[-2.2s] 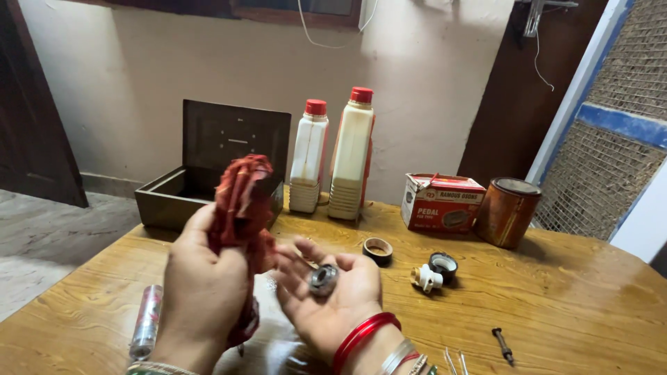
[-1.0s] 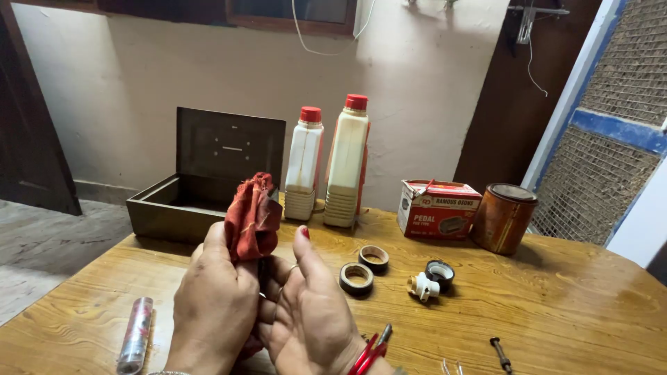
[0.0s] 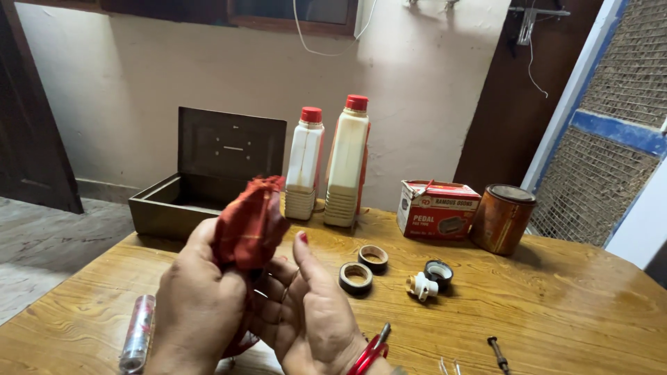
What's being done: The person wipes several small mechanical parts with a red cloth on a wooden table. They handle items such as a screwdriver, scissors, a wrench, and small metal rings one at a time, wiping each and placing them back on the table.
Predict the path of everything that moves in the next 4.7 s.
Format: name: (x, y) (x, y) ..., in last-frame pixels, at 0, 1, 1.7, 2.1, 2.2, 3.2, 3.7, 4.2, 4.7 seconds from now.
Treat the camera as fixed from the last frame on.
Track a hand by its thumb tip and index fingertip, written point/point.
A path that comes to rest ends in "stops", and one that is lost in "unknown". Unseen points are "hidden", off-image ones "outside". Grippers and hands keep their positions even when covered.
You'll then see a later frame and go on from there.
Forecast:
red cloth: (250, 231) (291, 242) (235, 240) (249, 237) (253, 236) (304, 250) (308, 251) (333, 259) (165, 231)
metal ball bearing: hidden hidden (292, 260) hidden hidden hidden hidden hidden (284, 317)
left hand: (238, 263)/(243, 230) (250, 267)/(259, 214) (235, 255)/(235, 218) (241, 261)/(239, 226) (244, 263)/(239, 225) (269, 277)/(273, 227) (278, 293)/(282, 234) (296, 300)/(302, 240) (173, 241)/(171, 215)
right hand: (302, 240)/(248, 256) (271, 268)/(265, 251) (302, 252)/(295, 249) (275, 257)/(266, 247) (279, 258)/(270, 244) (318, 237)/(276, 239) (304, 248)/(277, 244) (337, 231)/(300, 230) (304, 259)/(259, 275)

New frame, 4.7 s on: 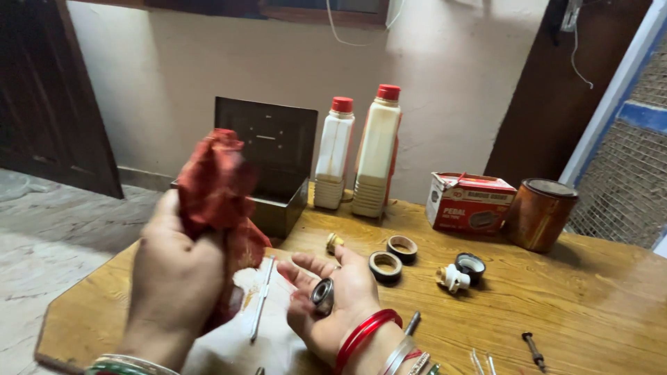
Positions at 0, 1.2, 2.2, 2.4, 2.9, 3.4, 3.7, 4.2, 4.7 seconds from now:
red cloth: (222, 208) outside outside outside (164, 181) (247, 194) (253, 199) (251, 203) (328, 212)
metal ball bearing: (323, 296) outside hidden hidden hidden hidden hidden hidden hidden
black tape roll: (385, 267) (385, 267) (385, 267) (385, 267) (385, 267) (385, 267) (392, 268) (399, 274) (367, 268)
left hand: (229, 217)/(226, 195) outside outside outside (164, 187)/(154, 169) (248, 205)/(239, 184) (250, 210)/(238, 185) (249, 214)/(245, 194) (312, 239)/(305, 198)
right hand: (342, 243)/(300, 255) outside outside/(13, 277) (79, 202)/(125, 216) (397, 242)/(404, 238) (387, 277)/(388, 247) (399, 278)/(387, 253) (401, 286)/(404, 259) (353, 241)/(333, 239)

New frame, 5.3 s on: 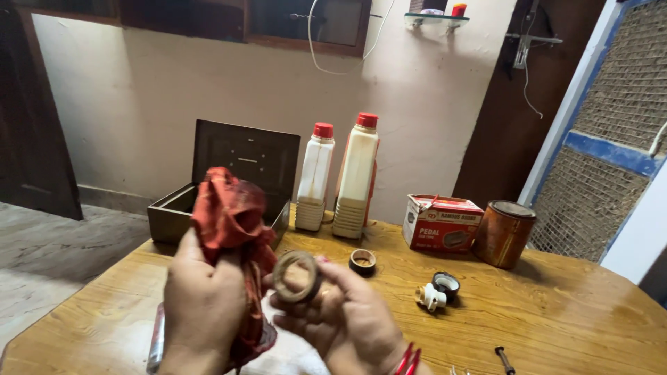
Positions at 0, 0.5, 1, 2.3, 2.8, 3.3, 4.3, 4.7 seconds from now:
red cloth: (235, 234) (313, 247) (261, 262) (125, 315) outside outside (114, 266) (223, 248)
black tape roll: (297, 277) (299, 274) (301, 271) (209, 290) outside outside hidden hidden
left hand: (236, 241)/(239, 219) (292, 272)/(286, 235) (264, 246)/(274, 237) (151, 308)/(160, 296) outside outside (128, 244)/(120, 231) (240, 227)/(231, 215)
right hand: (326, 261)/(289, 268) (297, 302)/(290, 280) (309, 281)/(311, 254) (208, 293)/(201, 303) outside outside (344, 268)/(354, 250) (443, 286)/(442, 269)

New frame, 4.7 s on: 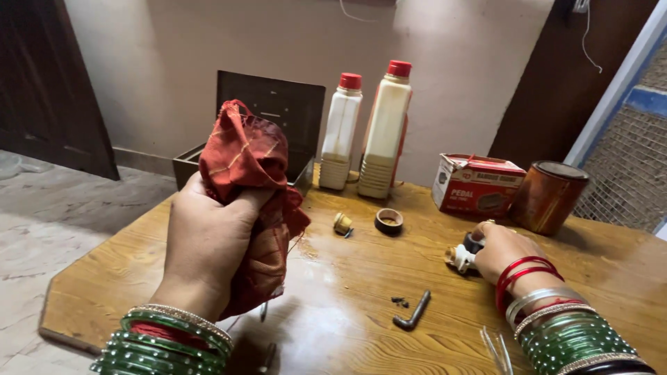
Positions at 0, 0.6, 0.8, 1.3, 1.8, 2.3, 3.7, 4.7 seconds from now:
red cloth: (252, 198) (259, 186) (336, 177) (318, 197) (296, 232) (297, 210) (287, 220) outside
black plastic socket ring: (474, 243) (411, 217) (399, 219) (366, 223) (325, 228) (332, 229) (325, 214) outside
left hand: (269, 176)/(259, 164) (255, 166)/(246, 147) (341, 191)/(313, 155) (305, 219)/(300, 193) (296, 200)/(308, 194) (305, 205)/(301, 182) (290, 213)/(295, 198) outside
right hand: (478, 252)/(478, 235) (421, 213)/(413, 217) (349, 235)/(338, 227) (334, 238)/(322, 223) (353, 230)/(337, 220) (348, 223)/(327, 219) (328, 217)/(320, 211) outside

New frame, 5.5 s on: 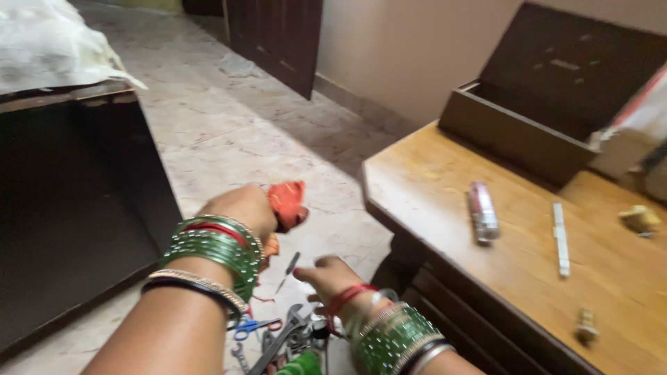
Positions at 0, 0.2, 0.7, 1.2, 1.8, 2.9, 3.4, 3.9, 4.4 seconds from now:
red cloth: (283, 214) (291, 162) (567, 101) outside outside (626, 175) (649, 195) outside hidden
left hand: (272, 241)/(269, 250) (273, 176)/(274, 177) (569, 115)/(548, 97) outside outside (666, 159)/(641, 151) outside outside unknown
right hand: (293, 270)/(310, 269) (315, 211)/(321, 206) outside/(656, 177) outside outside outside outside/(665, 201) outside unknown

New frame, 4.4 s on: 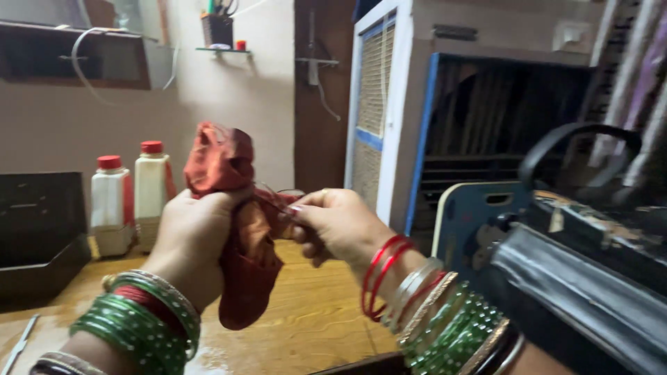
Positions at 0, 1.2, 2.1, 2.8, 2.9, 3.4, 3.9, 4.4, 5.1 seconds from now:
red cloth: (236, 214) (241, 195) outside outside outside (88, 265) (98, 270) (104, 271) (88, 278)
small brass fitting: (93, 283) (93, 283) (93, 283) (79, 265) (83, 266) hidden hidden hidden (117, 261)
left hand: (245, 178)/(252, 185) (256, 161)/(257, 162) outside outside outside (83, 279)/(97, 250) (99, 280)/(106, 250) (93, 293)/(108, 249) (91, 278)/(96, 252)
right hand: (296, 206)/(293, 219) (399, 218)/(408, 212) (162, 265)/(167, 252) (95, 279)/(94, 274) (99, 269)/(100, 257) (127, 278)/(120, 267) (119, 278)/(114, 264) (121, 279)/(114, 269) (139, 258)/(135, 253)

